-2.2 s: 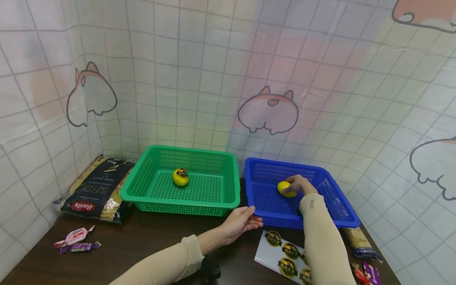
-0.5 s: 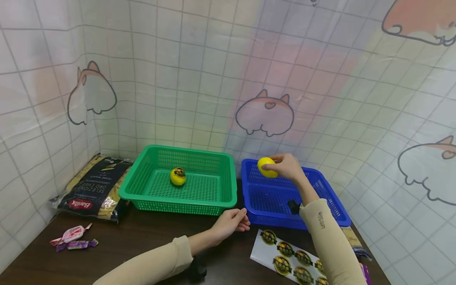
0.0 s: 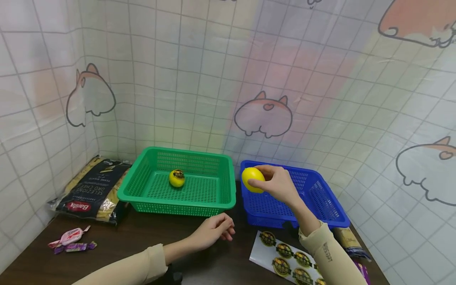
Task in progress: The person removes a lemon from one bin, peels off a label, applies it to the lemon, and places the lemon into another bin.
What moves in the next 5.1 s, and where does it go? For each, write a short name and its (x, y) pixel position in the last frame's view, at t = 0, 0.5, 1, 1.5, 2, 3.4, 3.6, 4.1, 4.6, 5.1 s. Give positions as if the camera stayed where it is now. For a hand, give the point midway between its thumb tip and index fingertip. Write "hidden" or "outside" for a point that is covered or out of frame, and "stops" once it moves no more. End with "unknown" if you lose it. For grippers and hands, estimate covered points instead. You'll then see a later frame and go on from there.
yellow lemon: (254, 180) (239, 214) (232, 238) (225, 251) stops
left hand: (233, 220) (224, 223) (223, 225) (227, 246) stops
right hand: (249, 174) (236, 205) (227, 227) (222, 239) (223, 243) (260, 233) (265, 232) (268, 230) (267, 235) (267, 236)

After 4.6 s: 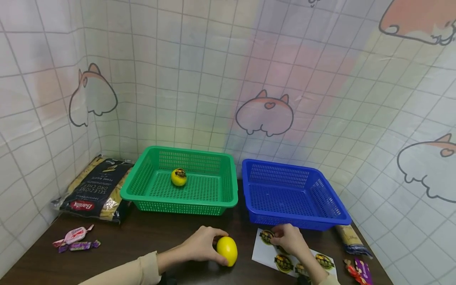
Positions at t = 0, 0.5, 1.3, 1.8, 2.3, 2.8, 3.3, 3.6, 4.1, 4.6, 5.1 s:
yellow lemon: (227, 251) (227, 251) (228, 251) (228, 251) (227, 251) (228, 251) (243, 274) (244, 272) (244, 273) (242, 270) (236, 258)
round black and gold sticker: (267, 237) (267, 240) (268, 241) (260, 242) (241, 247) (234, 246) (239, 252) (241, 257) hidden hidden hidden
left hand: (228, 245) (229, 244) (229, 245) (229, 244) (229, 245) (230, 246) (229, 247) (239, 252) (247, 268) (245, 266) (239, 254)
right hand: (269, 233) (269, 234) (270, 236) (262, 236) (244, 237) (237, 236) (238, 238) (251, 236) (244, 254) (240, 261) (236, 253)

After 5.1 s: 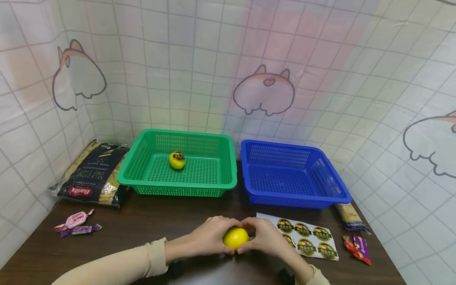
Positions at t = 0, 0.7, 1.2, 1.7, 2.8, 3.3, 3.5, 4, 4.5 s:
yellow lemon: (236, 239) (235, 236) (235, 238) (234, 239) (228, 226) (218, 209) (211, 196) (191, 163) (171, 149)
round black and gold sticker: hidden hidden (236, 230) (231, 232) (225, 223) (215, 208) (209, 197) (191, 165) (175, 152)
left hand: (239, 236) (236, 232) (235, 227) (231, 225) (230, 219) (220, 201) (213, 190) (193, 159) (176, 145)
right hand: (236, 235) (237, 233) (238, 233) (237, 235) (237, 220) (239, 206) (238, 200) (236, 188) (233, 183)

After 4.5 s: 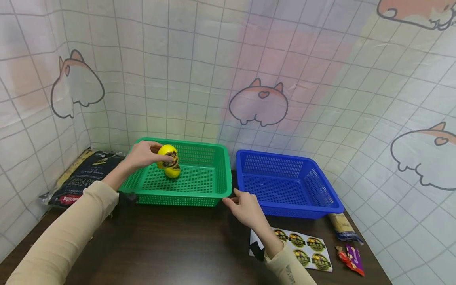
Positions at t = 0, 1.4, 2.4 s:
yellow lemon: (167, 157) (151, 164) hidden
round black and gold sticker: (170, 160) (156, 165) hidden
left hand: (172, 153) (157, 162) unknown

